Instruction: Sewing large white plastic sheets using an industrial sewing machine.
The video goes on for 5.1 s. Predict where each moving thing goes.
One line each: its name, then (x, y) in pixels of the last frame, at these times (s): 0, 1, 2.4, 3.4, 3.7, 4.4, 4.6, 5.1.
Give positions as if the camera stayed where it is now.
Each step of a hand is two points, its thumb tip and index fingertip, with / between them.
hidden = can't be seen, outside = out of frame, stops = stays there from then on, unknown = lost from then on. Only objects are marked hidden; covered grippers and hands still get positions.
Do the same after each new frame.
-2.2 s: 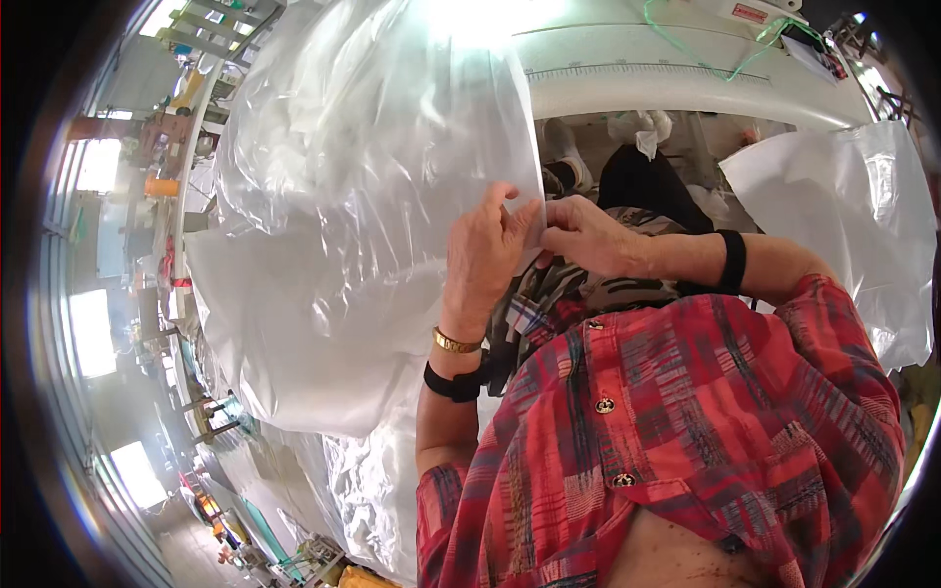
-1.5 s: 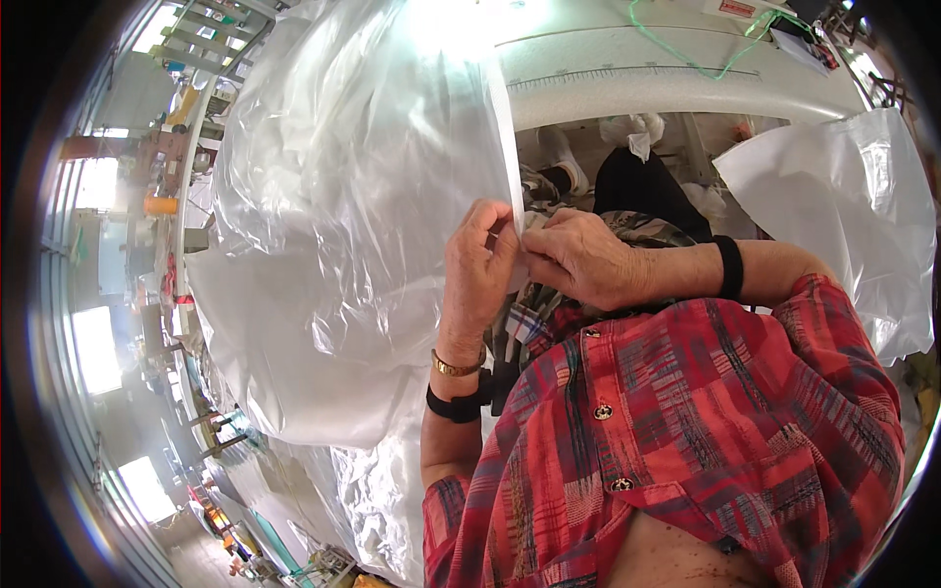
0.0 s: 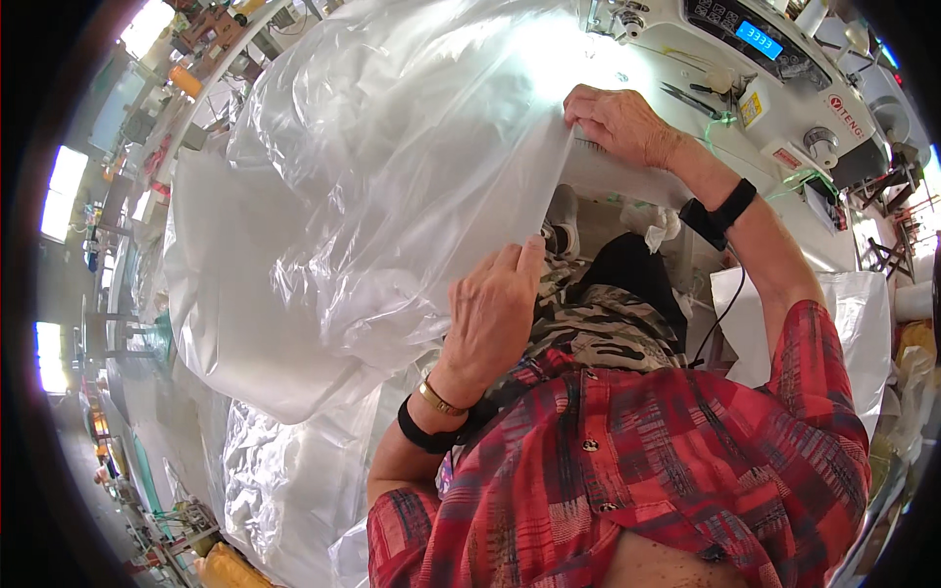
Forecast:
large translucent white plastic sheet: (375, 198) (417, 148) (359, 151) (375, 137) (376, 145) (359, 148) (360, 149) (375, 163)
left hand: (525, 275)/(534, 245) (558, 225)/(566, 216) (380, 134)/(373, 119) (371, 127)/(377, 118) (373, 130)/(378, 116) (373, 137)/(379, 115) stops
right hand: (590, 123)/(575, 120) (578, 114)/(588, 101) (523, 181)/(516, 175) (506, 101)/(540, 94) (530, 147)/(541, 138) (448, 134)/(449, 118) (453, 140)/(465, 129) (544, 216)/(535, 196)

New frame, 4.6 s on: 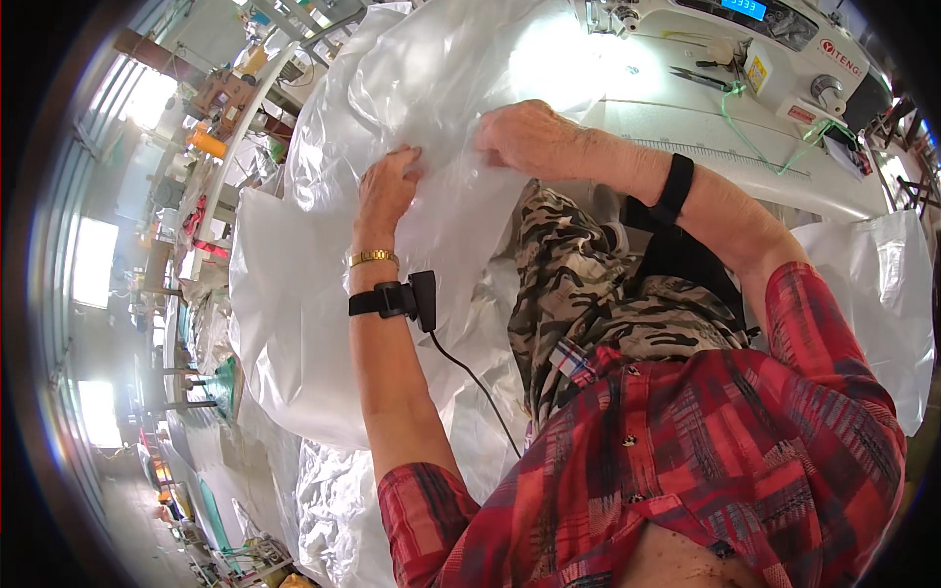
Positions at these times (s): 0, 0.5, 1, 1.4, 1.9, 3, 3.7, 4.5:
large translucent white plastic sheet: (404, 184) (423, 194) (429, 189) (418, 195) (420, 196) (465, 212) (476, 204) (479, 215)
left hand: (414, 171)/(416, 149) (416, 171)/(416, 150) (418, 170)/(415, 150) (416, 167)/(414, 151) (416, 167)/(416, 149) (523, 208)/(503, 194) (597, 239)/(580, 233) (623, 277)/(619, 275)
right hand: (492, 161)/(500, 149) (591, 217)/(579, 200) (598, 183)/(585, 155) (536, 184)/(502, 160) (501, 245)/(503, 243) (633, 259)/(606, 265) (595, 306)/(587, 323) (625, 312)/(631, 312)

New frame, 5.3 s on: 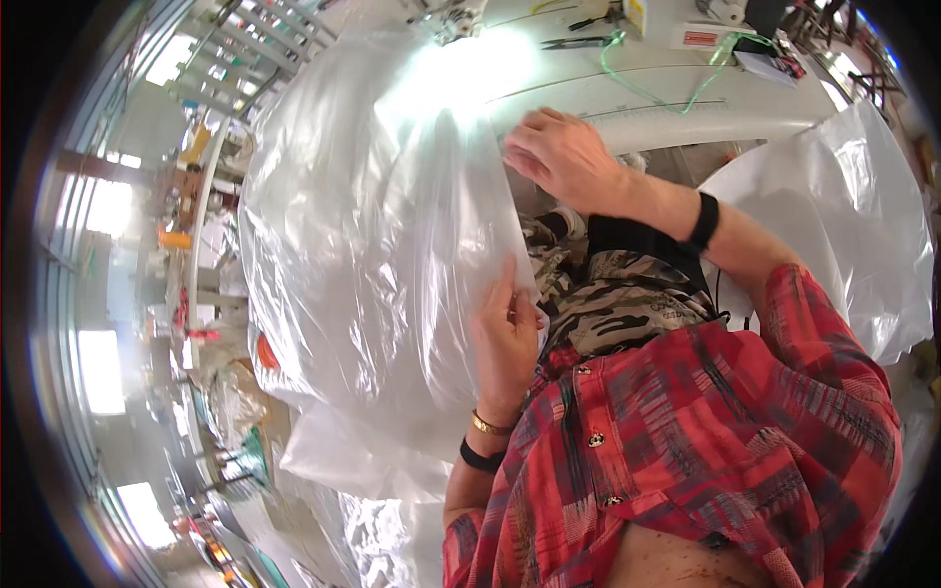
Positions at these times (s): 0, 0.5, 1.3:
large translucent white plastic sheet: (382, 243) (381, 215) (349, 207)
left hand: (523, 294)/(515, 260) (524, 265)/(523, 248) (480, 121)/(478, 121)
right hand: (511, 164)/(517, 151) (482, 126)/(486, 102) (495, 112)/(491, 104)

